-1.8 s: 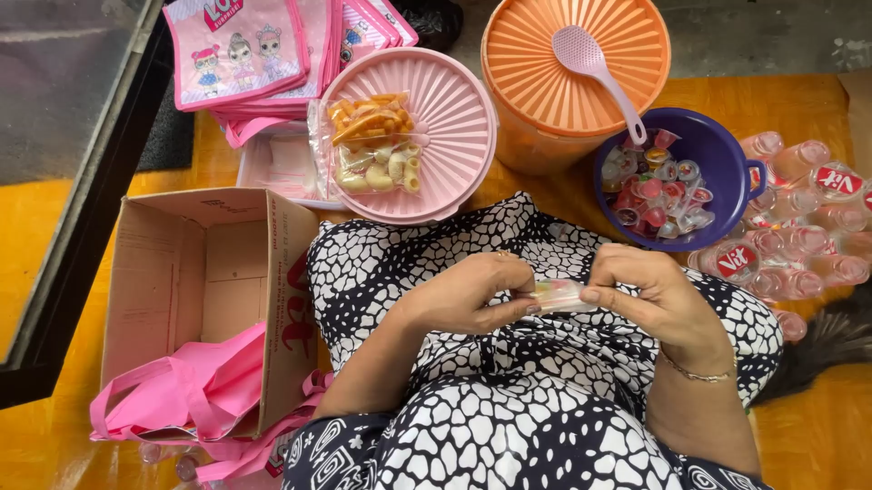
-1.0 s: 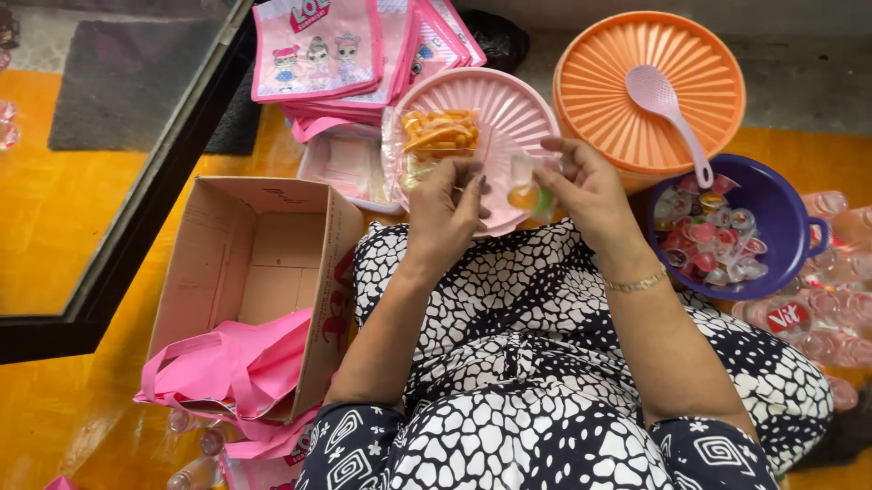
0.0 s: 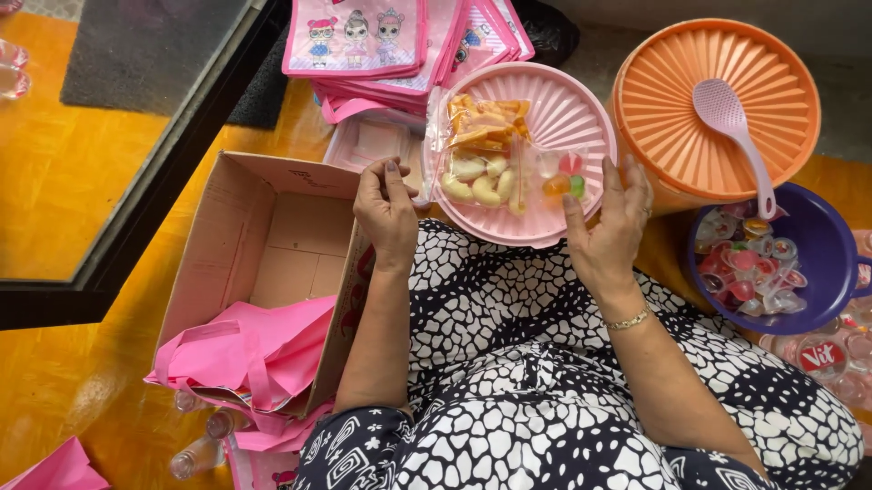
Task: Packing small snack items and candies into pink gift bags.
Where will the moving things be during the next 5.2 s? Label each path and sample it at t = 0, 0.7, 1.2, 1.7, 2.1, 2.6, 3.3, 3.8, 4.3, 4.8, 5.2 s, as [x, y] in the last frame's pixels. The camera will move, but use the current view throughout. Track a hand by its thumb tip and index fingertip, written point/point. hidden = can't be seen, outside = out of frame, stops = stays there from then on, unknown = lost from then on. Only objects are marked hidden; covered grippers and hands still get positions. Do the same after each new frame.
pale pink plastic rice spoon: [736, 135] [736, 135] [736, 135] [736, 135] [736, 135] [736, 135] [801, 183] outside [808, 292] [816, 300] [816, 300]
pink LOL Surprise gift bag: [356, 24] [356, 24] outside outside outside [526, 9] outside [731, 147] [737, 162] [734, 156] [747, 162]
left hand: [389, 162]/[399, 160] [406, 73]/[407, 81] [400, 40]/[396, 67] [389, 25]/[392, 34] outside/[449, 2] [485, 51]/[480, 41] [735, 42]/[749, 5] [672, 168]/[656, 159] [640, 222]/[629, 178] [653, 213]/[644, 193] [653, 195]/[644, 185]
right hand: [563, 194]/[601, 157] [593, 151]/[598, 143] [595, 128]/[597, 122] [608, 71]/[613, 61] outside/[510, 9] [598, 48]/[604, 4] [756, 155]/[768, 163] [838, 274]/[859, 261] [821, 323]/[833, 315] outside outside

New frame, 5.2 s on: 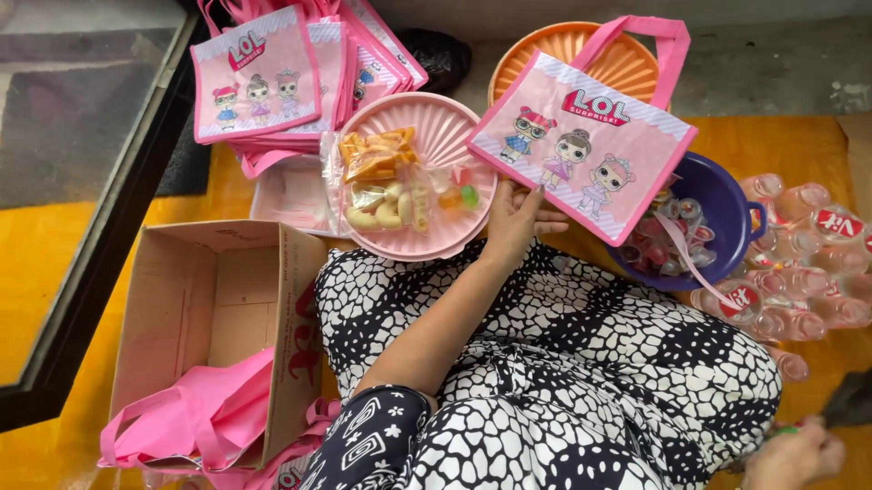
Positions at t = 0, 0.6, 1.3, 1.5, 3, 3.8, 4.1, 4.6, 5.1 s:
pink LOL Surprise gift bag: [582, 147] [570, 153] [567, 153] [564, 157] [584, 131] [584, 122] [579, 134] stops
dark feather duster: [847, 402] [772, 156] [706, 129] [603, 145] [737, 138] [567, 147] [631, 93] [721, 111] [796, 151]
left hand: [541, 188]/[535, 181] [524, 190]/[536, 192] [537, 197]/[535, 193] [531, 197]/[535, 193] [558, 186]/[566, 160] [535, 209]/[561, 165] [533, 209]/[565, 163] [552, 206]/[563, 164] [568, 224]/[562, 163]
right hand: [818, 423]/[812, 421] [792, 276]/[803, 274] [729, 268]/[738, 253] [681, 260]/[684, 235] [726, 298]/[736, 282] [680, 238]/[687, 233] [696, 204]/[710, 207] [739, 253]/[746, 244] [772, 306]/[786, 299]

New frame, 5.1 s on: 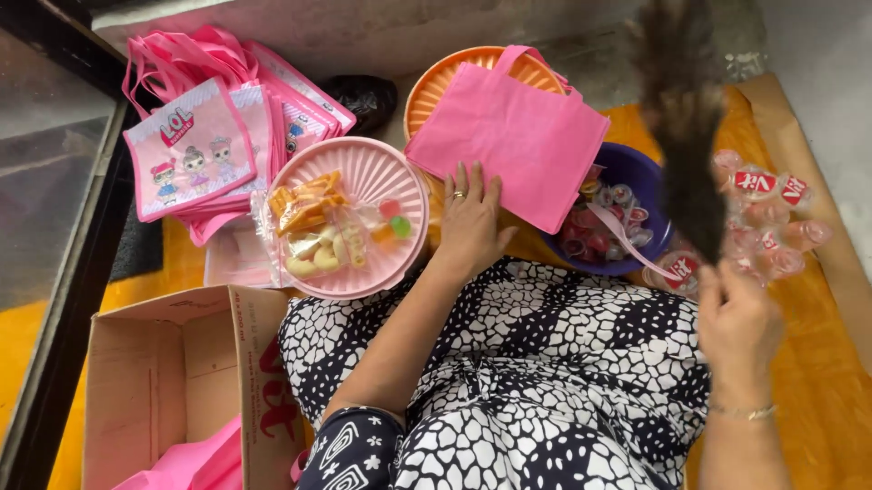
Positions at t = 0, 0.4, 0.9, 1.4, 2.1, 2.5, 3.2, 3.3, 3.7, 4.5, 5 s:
pink LOL Surprise gift bag: [508, 143] [511, 137] [509, 128] [514, 126] [525, 121] [527, 125] [534, 109] [516, 128] [527, 115] [511, 121] [508, 120]
dark feather duster: [684, 129] [720, 166] [673, 187] [671, 186] [700, 148] [692, 134] [548, 179] [601, 129] [712, 110] [625, 122] [563, 129]
left hand: [511, 230]/[493, 174] [562, 219]/[527, 182] [554, 207]/[539, 169] [543, 175]/[534, 173] [500, 162]/[491, 140] [497, 165]/[501, 155] [542, 220]/[542, 209] [523, 221]/[550, 169] [527, 167]/[543, 131] [476, 168]/[456, 149] [489, 167]/[466, 144]
right hand: [709, 273]/[721, 265] [709, 294]/[712, 289] [685, 318]/[686, 308] [684, 325]/[686, 312] [696, 289]/[698, 291] [691, 246]/[694, 243] [645, 244]/[647, 232] [675, 211]/[686, 212] [735, 248]/[738, 236] [654, 229]/[661, 240] [629, 227]/[631, 225]

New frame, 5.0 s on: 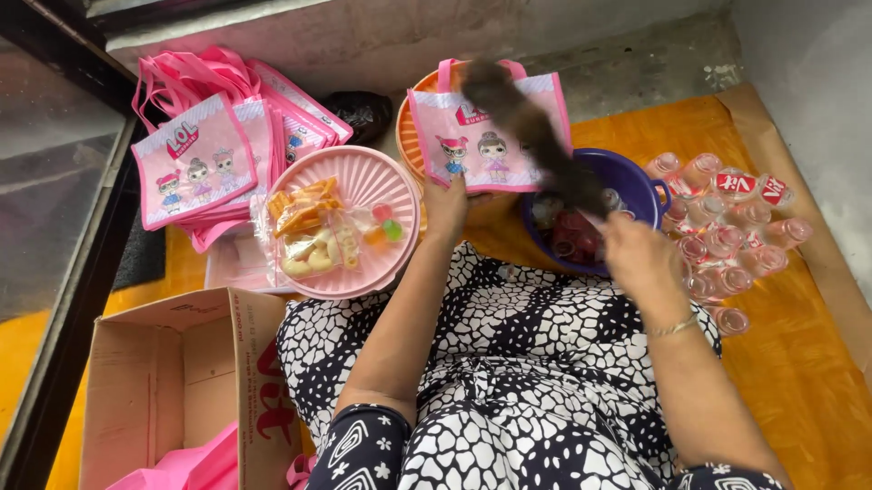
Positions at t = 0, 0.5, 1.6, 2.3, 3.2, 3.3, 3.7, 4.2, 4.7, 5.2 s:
pink LOL Surprise gift bag: [490, 133] [503, 142] [521, 208] [542, 310] [516, 319] [510, 292] [501, 286] [510, 291] [528, 296] [528, 323]
dark feather duster: [531, 136] [503, 151] [769, 318] stops
left hand: [474, 177]/[451, 157] [465, 184]/[452, 173] [446, 215]/[447, 196] [506, 276]/[464, 227] [466, 295]/[466, 297] [440, 279]/[434, 283] [420, 294]/[436, 289] [464, 325]/[473, 279] [514, 361]/[493, 289] [489, 319]/[511, 319]
right hand: [609, 232]/[612, 231] [595, 235]/[595, 235] [710, 308]/[719, 297] [575, 303]/[572, 304] [535, 322]/[527, 324] [566, 305]/[561, 308] [568, 311]/[569, 315] [583, 317]/[566, 308] [532, 294]/[528, 298] [525, 328]/[518, 275]

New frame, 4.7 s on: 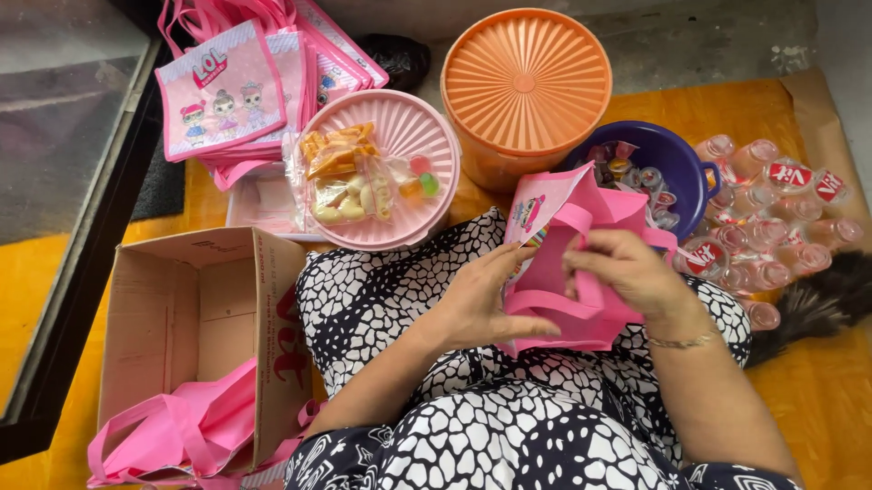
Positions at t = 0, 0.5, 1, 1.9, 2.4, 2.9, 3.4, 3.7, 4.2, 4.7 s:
pink LOL Surprise gift bag: [572, 259] [569, 287] [574, 301] [546, 253] [530, 252] [524, 257] [527, 256] [530, 267] [538, 278] [511, 290]
left hand: [554, 322]/[537, 247] [526, 278]/[549, 280] [489, 261]/[466, 230] [529, 234]/[535, 189] [575, 318]/[559, 255] [588, 366]/[583, 335] [556, 325]/[556, 328] [547, 283]/[556, 282] [487, 243]/[492, 244] [476, 249]/[482, 252]
right hand: [573, 258]/[569, 262] [566, 291]/[565, 234] [594, 253]/[598, 249] [737, 287]/[751, 272] [578, 278]/[584, 258] [588, 258]/[588, 258] [629, 277]/[628, 273] [646, 261]/[646, 256] [571, 285]/[577, 253] [529, 291]/[534, 277]

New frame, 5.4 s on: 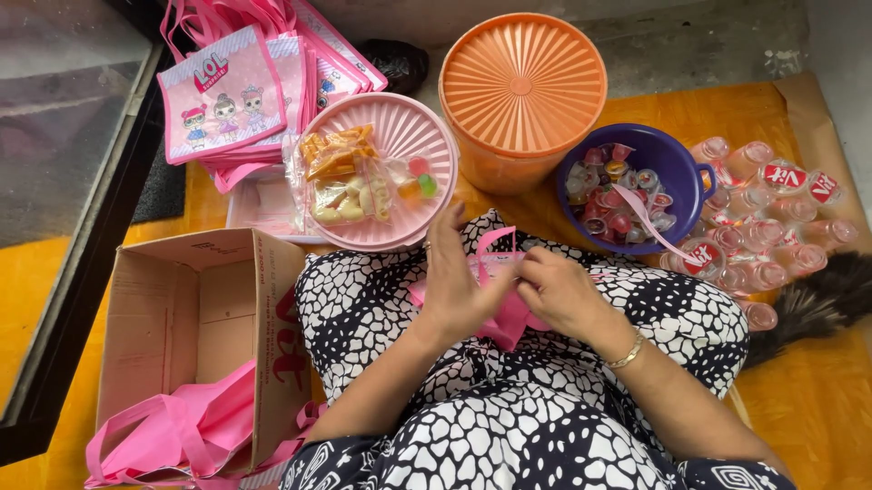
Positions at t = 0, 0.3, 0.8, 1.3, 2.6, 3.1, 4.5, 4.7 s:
pink LOL Surprise gift bag: [497, 293] [495, 297] [493, 294] [494, 286] [528, 254] [519, 249] [534, 263] [531, 261]
left hand: [510, 264]/[464, 200] [476, 311]/[522, 217] [486, 301]/[506, 281] [492, 312]/[494, 292] [488, 240]/[478, 242] [444, 221]/[443, 217] [478, 249]/[488, 221] [493, 244]/[497, 233]
right hand: [519, 285]/[519, 284] [489, 302]/[507, 298] [498, 291]/[531, 302] [499, 290]/[508, 299] [559, 293]/[560, 295] [596, 297]/[603, 306] [798, 305]/[807, 310] [747, 358]/[752, 364]

